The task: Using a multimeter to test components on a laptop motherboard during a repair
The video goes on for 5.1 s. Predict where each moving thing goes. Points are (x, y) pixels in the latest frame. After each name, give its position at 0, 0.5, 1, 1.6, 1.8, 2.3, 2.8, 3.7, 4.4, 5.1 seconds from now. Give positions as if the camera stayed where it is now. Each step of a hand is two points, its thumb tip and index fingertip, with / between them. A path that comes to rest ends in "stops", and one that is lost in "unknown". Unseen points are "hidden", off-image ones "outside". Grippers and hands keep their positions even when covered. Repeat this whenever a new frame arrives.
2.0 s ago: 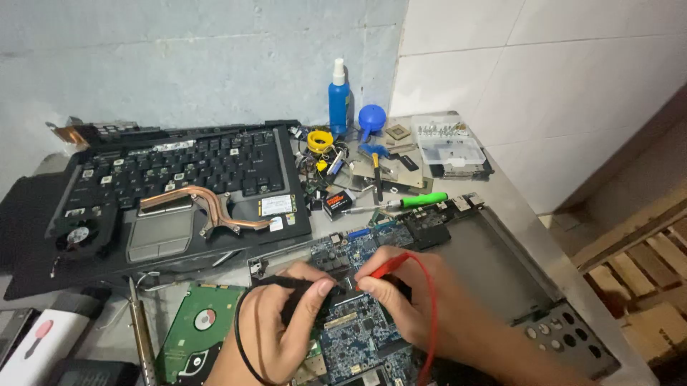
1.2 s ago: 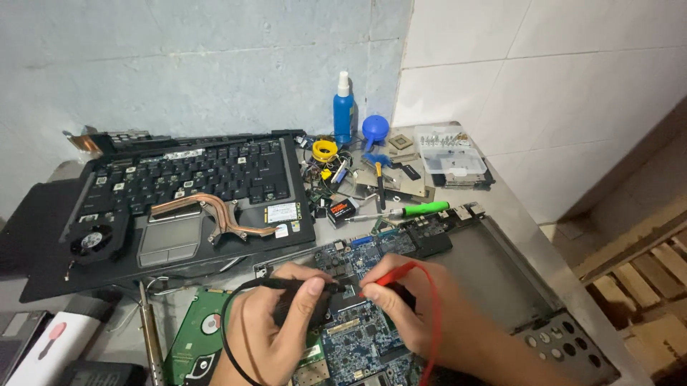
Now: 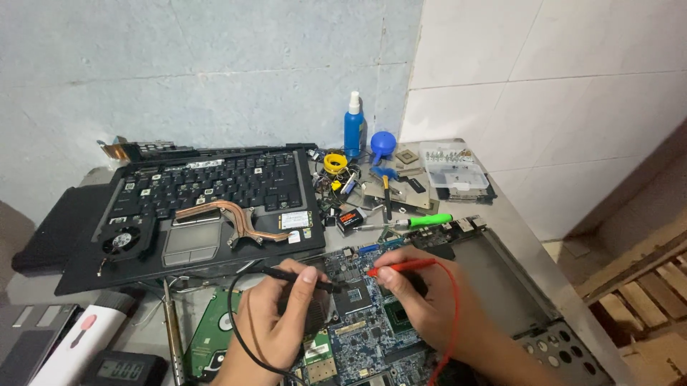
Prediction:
red multimeter probe: (401, 267) (386, 266) (388, 270) (385, 275) (384, 276) (382, 276) (386, 271) (384, 277) stops
black multimeter probe: (301, 280) (302, 278) (308, 282) (308, 285) (309, 286) (312, 287) (312, 287) (314, 288) (310, 290) (318, 291)
left hand: (307, 270)/(323, 287) (312, 272)/(322, 285) (318, 277)/(330, 290) (324, 281)/(328, 298) (327, 284)/(330, 300) (329, 284)/(330, 300) (328, 287)/(331, 300) (332, 288)/(334, 304) (325, 286)/(332, 301) (335, 292)/(336, 309)
right hand: (384, 271)/(373, 273) (371, 272)/(369, 277) (372, 275)/(371, 290) (368, 279)/(368, 293) (367, 279)/(367, 293) (365, 281)/(365, 291) (369, 276)/(371, 295) stops

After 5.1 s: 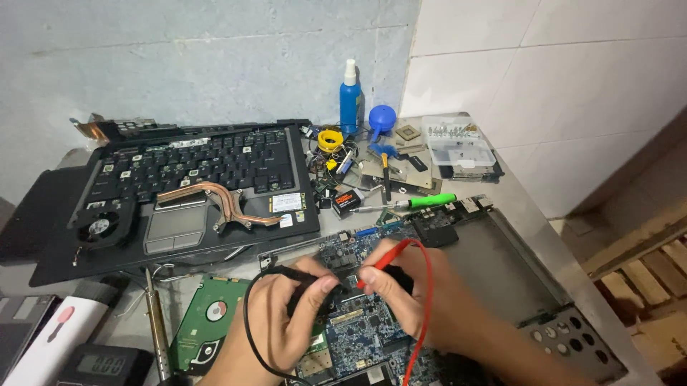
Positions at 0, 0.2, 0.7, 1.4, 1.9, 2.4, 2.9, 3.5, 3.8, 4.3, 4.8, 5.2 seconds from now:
left hand: (329, 280)/(330, 297) (329, 279)/(334, 294) (327, 279)/(328, 294) (330, 286)/(339, 289) (332, 287)/(339, 291) (333, 283)/(344, 288) (334, 280)/(346, 293) (318, 273)/(322, 295) (323, 276)/(327, 294) (323, 277)/(326, 292) (326, 278)/(330, 299) (324, 275)/(325, 295)

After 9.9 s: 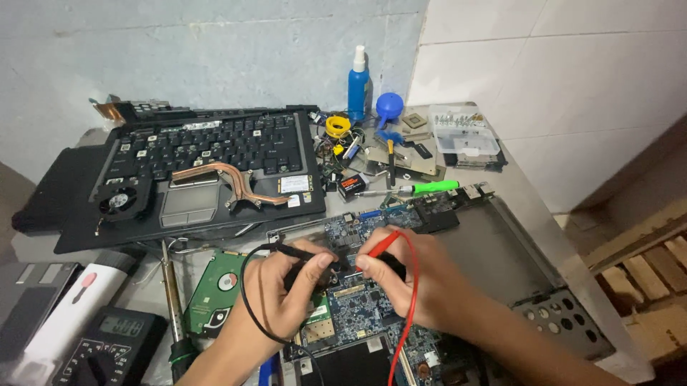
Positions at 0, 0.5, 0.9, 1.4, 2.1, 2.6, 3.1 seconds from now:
red multimeter probe: (378, 250) (416, 224) (410, 246) (400, 249) (394, 248) stops
black multimeter probe: (307, 256) (288, 248) (298, 254) (308, 257) (316, 259) stops
left hand: (323, 258)/(330, 265) (301, 241)/(319, 253) (314, 252)/(329, 254) (330, 251)/(343, 263) (334, 258)/(347, 264) (333, 256)/(346, 265) (327, 258)/(342, 259)
right hand: (357, 257)/(365, 265) (397, 219)/(387, 229) (381, 242)/(377, 253) (379, 247)/(382, 267) (369, 247)/(384, 272) (370, 251)/(373, 262) (368, 251)/(376, 269)

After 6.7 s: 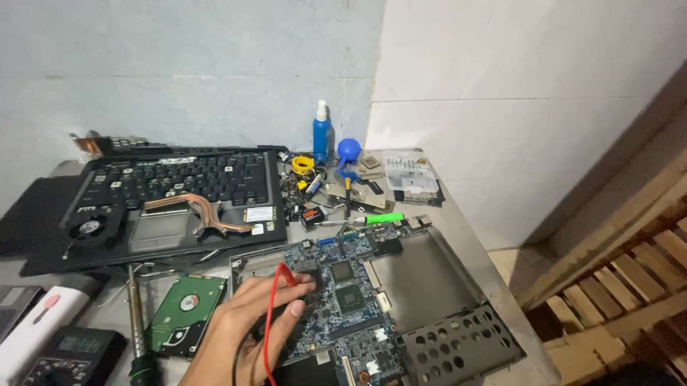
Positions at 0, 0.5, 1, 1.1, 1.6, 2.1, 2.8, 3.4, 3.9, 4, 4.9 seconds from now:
red multimeter probe: (289, 276) (286, 275) (318, 306) (349, 330) (345, 257) (345, 260) (341, 271) stops
black multimeter probe: (277, 309) (270, 316) (287, 340) (307, 370) (246, 273) (260, 286) stops
left hand: (300, 305)/(316, 286) (302, 306)/(317, 286) (322, 335)/(336, 320) (341, 361)/(354, 346) (265, 270)/(283, 258) (280, 278)/(285, 307) (280, 284)/(277, 299) stops

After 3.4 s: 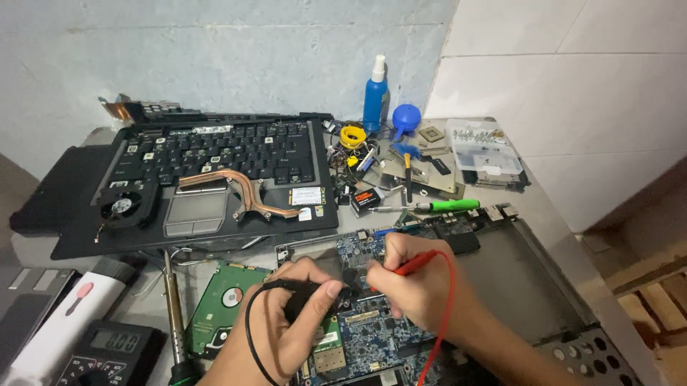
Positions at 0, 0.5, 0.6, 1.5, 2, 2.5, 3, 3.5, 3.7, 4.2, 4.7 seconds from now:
red multimeter probe: (405, 269) (402, 269) (404, 270) (404, 273) (406, 273) (405, 276) (400, 279) (400, 272) (393, 283) (402, 269) (403, 274)

